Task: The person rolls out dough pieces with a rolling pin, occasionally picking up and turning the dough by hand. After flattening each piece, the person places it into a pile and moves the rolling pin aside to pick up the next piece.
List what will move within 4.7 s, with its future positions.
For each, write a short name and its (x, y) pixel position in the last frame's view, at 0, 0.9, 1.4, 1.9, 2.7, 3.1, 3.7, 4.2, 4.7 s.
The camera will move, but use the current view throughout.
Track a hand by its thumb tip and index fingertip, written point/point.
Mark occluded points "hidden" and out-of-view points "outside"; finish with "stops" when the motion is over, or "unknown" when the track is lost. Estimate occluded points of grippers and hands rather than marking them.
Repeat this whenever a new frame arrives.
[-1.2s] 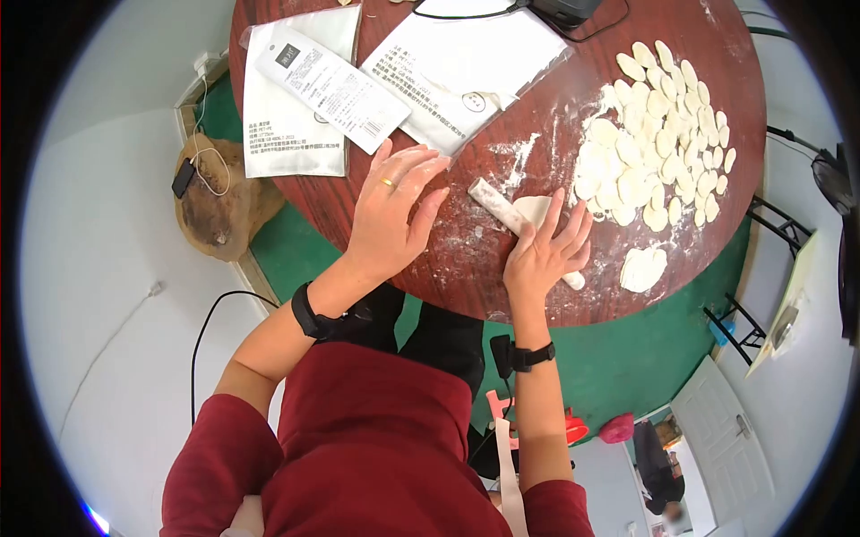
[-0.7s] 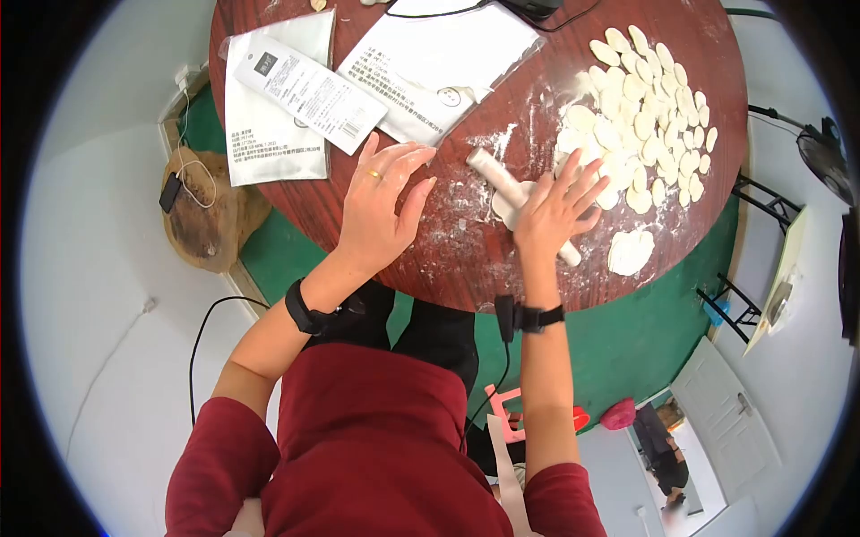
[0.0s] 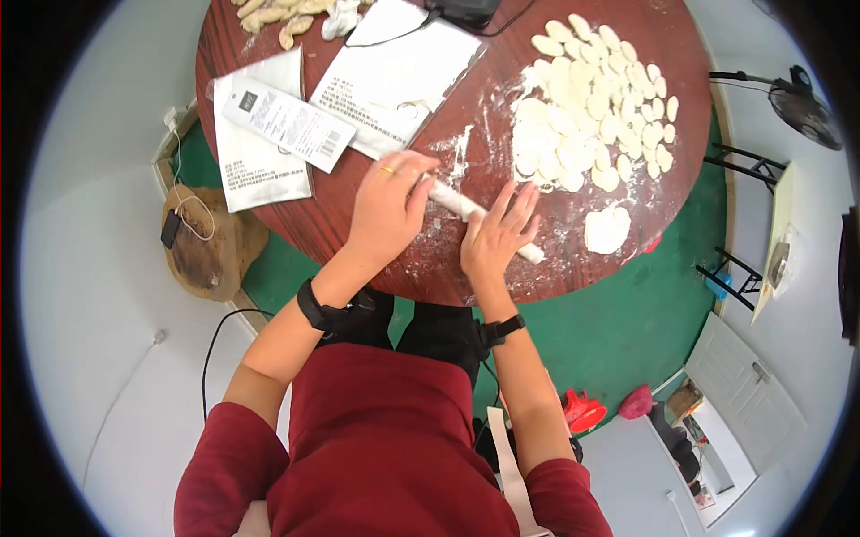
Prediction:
wooden rolling pin: (481, 217) (556, 283) (558, 278) (559, 291) (529, 337) (529, 337) (489, 336) (494, 318) (558, 267)
flattened dough wrapper: hidden hidden hidden (457, 226) (509, 233) (602, 242) (620, 242) (623, 242) (574, 209)
left hand: (425, 181)/(433, 164) (504, 250)/(505, 235) (498, 243)/(517, 211) (461, 209)/(473, 170) (505, 224)/(510, 199) (489, 245)/(485, 221) (455, 313)/(454, 295) (460, 304)/(449, 279) (476, 238)/(456, 220)
right hand: (475, 212)/(511, 180) (542, 269)/(553, 256) (519, 242)/(531, 231) (528, 231)/(536, 225) (518, 240)/(517, 233) (611, 238)/(599, 232) (636, 250)/(624, 242) (635, 246)/(633, 236) (586, 202)/(581, 194)

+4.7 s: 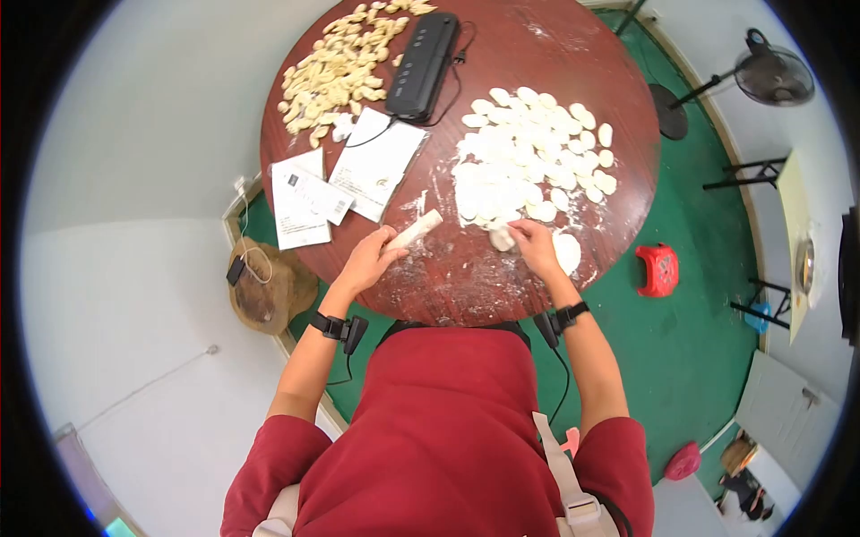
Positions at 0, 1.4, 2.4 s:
wooden rolling pin: (402, 240) (361, 264) (439, 243)
flattened dough wrapper: (503, 236) (461, 244) (556, 252)
left hand: (405, 252)/(396, 243) (376, 269)/(367, 262) (443, 231)/(421, 228)
right hand: (510, 229)/(509, 224) (473, 247)/(483, 245) (579, 256)/(587, 247)

